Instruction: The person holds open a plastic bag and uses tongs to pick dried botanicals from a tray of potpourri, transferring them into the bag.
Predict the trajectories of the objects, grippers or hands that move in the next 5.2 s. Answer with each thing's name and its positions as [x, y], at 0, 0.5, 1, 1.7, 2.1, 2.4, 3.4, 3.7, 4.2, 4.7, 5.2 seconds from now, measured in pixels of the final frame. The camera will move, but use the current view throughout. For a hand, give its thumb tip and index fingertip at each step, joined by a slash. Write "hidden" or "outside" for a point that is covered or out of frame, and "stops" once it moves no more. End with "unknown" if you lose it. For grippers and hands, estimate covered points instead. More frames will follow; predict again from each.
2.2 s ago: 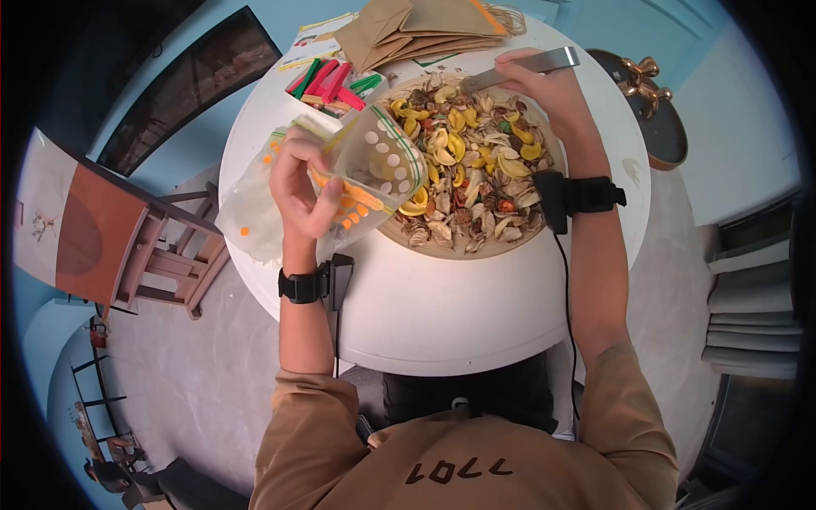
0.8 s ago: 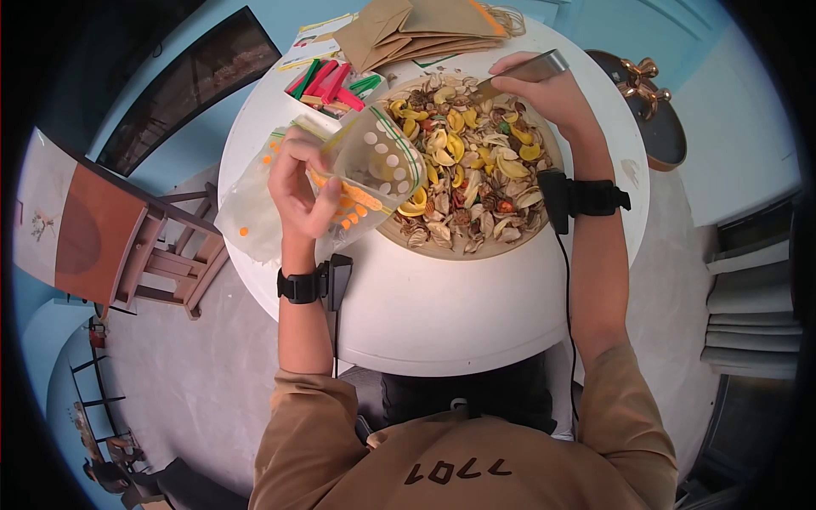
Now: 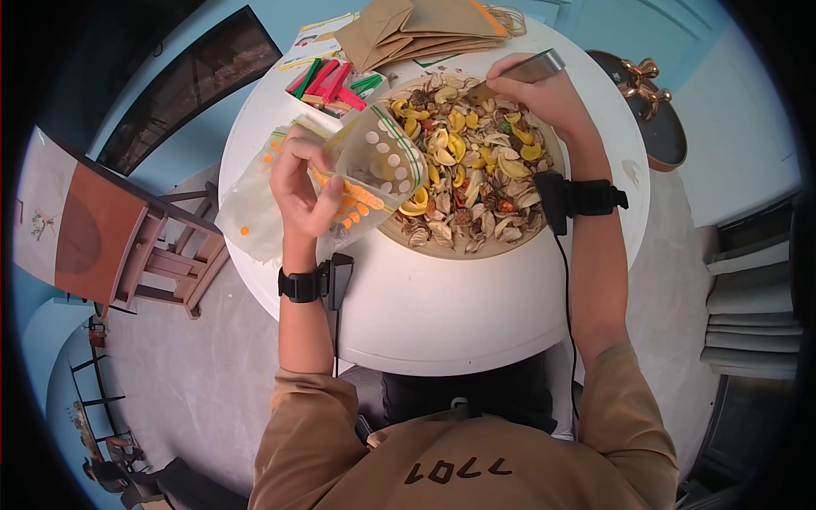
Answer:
metal tongs: [518, 74] [496, 76] [527, 70] [530, 68] [487, 76] [491, 64] [503, 72] [490, 75] [526, 99] [526, 134] [536, 111]
right hand: [492, 84]/[494, 78] [495, 66]/[483, 57] [505, 77]/[504, 70] [513, 69]/[512, 62] [475, 73]/[465, 66] [478, 62]/[468, 56] [482, 74]/[478, 66] [481, 64]/[472, 58] [508, 102]/[498, 88] [510, 166]/[492, 145] [518, 135]/[512, 121]

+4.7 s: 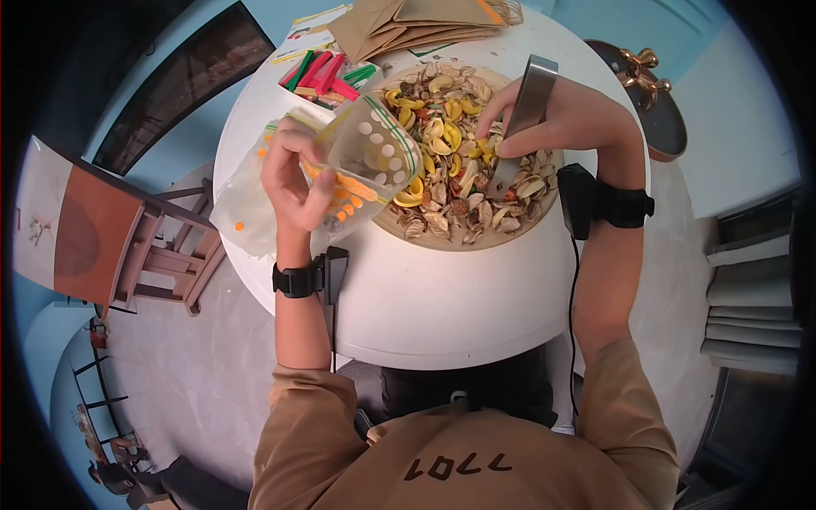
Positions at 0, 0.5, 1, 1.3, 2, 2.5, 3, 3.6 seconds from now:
metal tongs: [524, 121] [534, 97] [474, 100] [534, 107] [521, 119] [539, 103] [486, 86] [494, 138]
right hand: [508, 154]/[489, 133] [515, 121]/[509, 108] [446, 132]/[441, 112] [517, 136]/[503, 114] [512, 153]/[493, 136] [518, 132]/[505, 119] [453, 118]/[454, 105] [484, 179]/[472, 168]

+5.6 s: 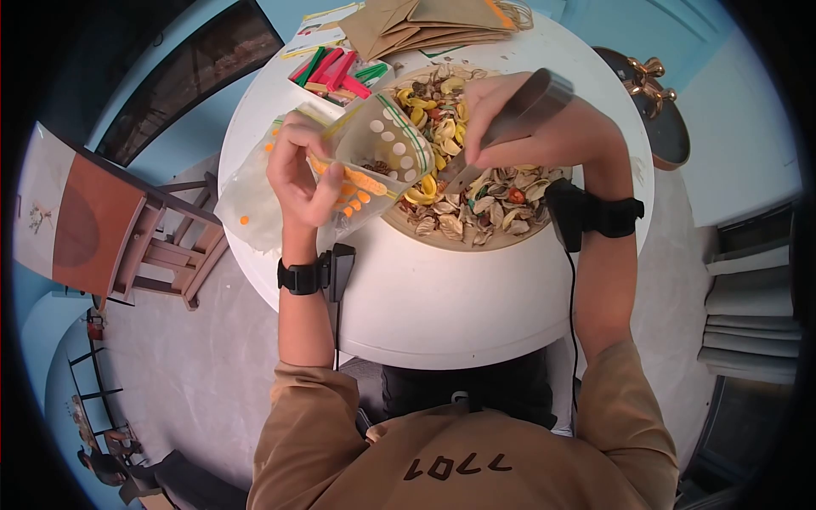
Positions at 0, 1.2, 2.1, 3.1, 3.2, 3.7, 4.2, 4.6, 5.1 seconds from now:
metal tongs: [507, 124] [508, 69] [470, 87] [479, 116] [476, 118] [473, 97] [483, 81] [464, 86] [461, 79]
clear zip bag with dots: [367, 163] [319, 148] [314, 140] [326, 145] stops
left hand: [338, 164]/[322, 152] [266, 152]/[251, 160] [266, 150]/[253, 160] [281, 150]/[265, 158] stops
right hand: [487, 166]/[484, 157] [479, 83]/[478, 66] [440, 117]/[443, 96] [456, 133]/[486, 111] [453, 137]/[486, 115] [465, 100]/[490, 102] [474, 83]/[496, 85] [449, 94]/[464, 91] [450, 84]/[471, 93]

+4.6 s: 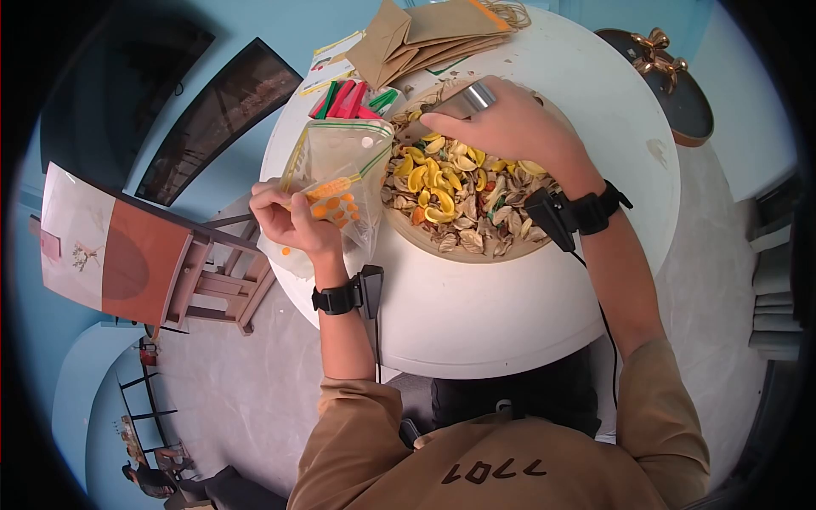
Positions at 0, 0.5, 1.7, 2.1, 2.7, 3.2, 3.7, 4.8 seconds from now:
metal tongs: [453, 107] [451, 99] [446, 101] [477, 63] [454, 75] [558, 61] [569, 74] [538, 73]
left hand: [297, 192]/[286, 201] [296, 193]/[285, 201] [297, 191]/[287, 198] [297, 189]/[286, 198] [312, 186]/[299, 194] stops
right hand: [437, 119]/[456, 110] [439, 108]/[465, 109] [425, 108]/[460, 120] [460, 61]/[473, 91] [437, 79]/[439, 97] [550, 59]/[582, 86] [556, 70]/[582, 92] [524, 76]/[557, 85]

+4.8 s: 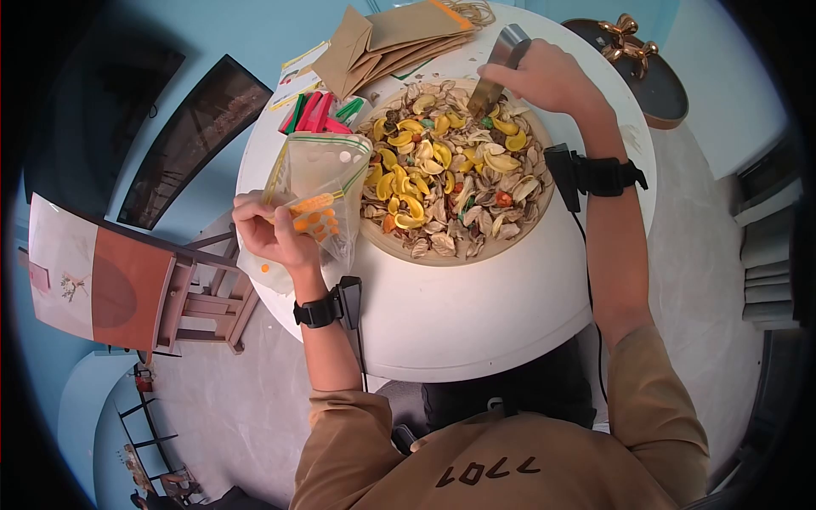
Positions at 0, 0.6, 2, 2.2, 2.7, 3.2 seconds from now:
metal tongs: [498, 69] [501, 65] [488, 68] [489, 72] [482, 66] [402, 100]
clear zip bag with dots: [320, 194] [321, 194] [335, 197] stops
left hand: [280, 205]/[271, 210] [282, 203]/[271, 211] [303, 205]/[287, 208] stops
right hand: [484, 74]/[520, 80] [487, 69]/[519, 79] [470, 76]/[496, 81] [471, 78]/[500, 84] [468, 69]/[492, 83] [376, 119]/[400, 130]

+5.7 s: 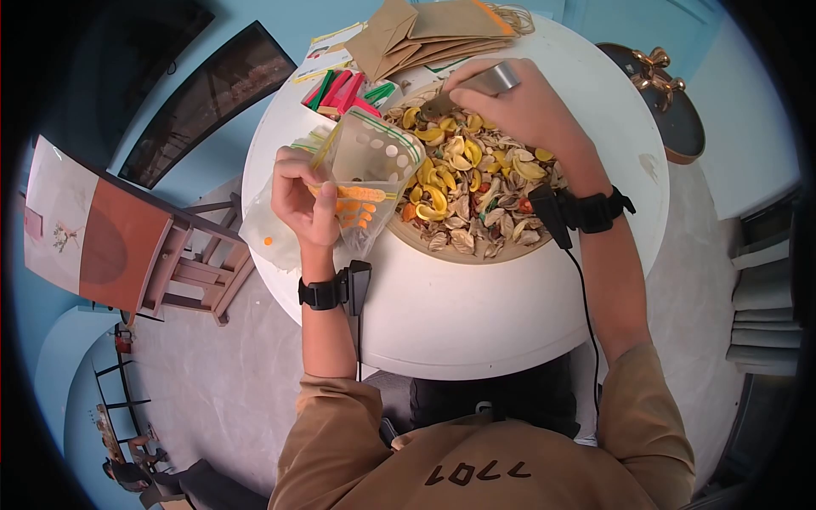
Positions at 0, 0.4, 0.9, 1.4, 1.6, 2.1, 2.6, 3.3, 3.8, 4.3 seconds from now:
metal tongs: [472, 88] [490, 69] [489, 71] [484, 80] [537, 116] [529, 119] [548, 115] [519, 109] [504, 117] [509, 131]
small brown pine cone: hidden hidden [413, 134] [361, 175] stops
right hand: [460, 100]/[456, 92] [480, 63]/[478, 65] [496, 51]/[482, 61] [489, 66]/[471, 71] [533, 108]/[512, 107] [518, 128]/[508, 121] [536, 115]/[520, 106] [508, 123]/[504, 115] [497, 125]/[498, 116] [501, 141]/[497, 136]

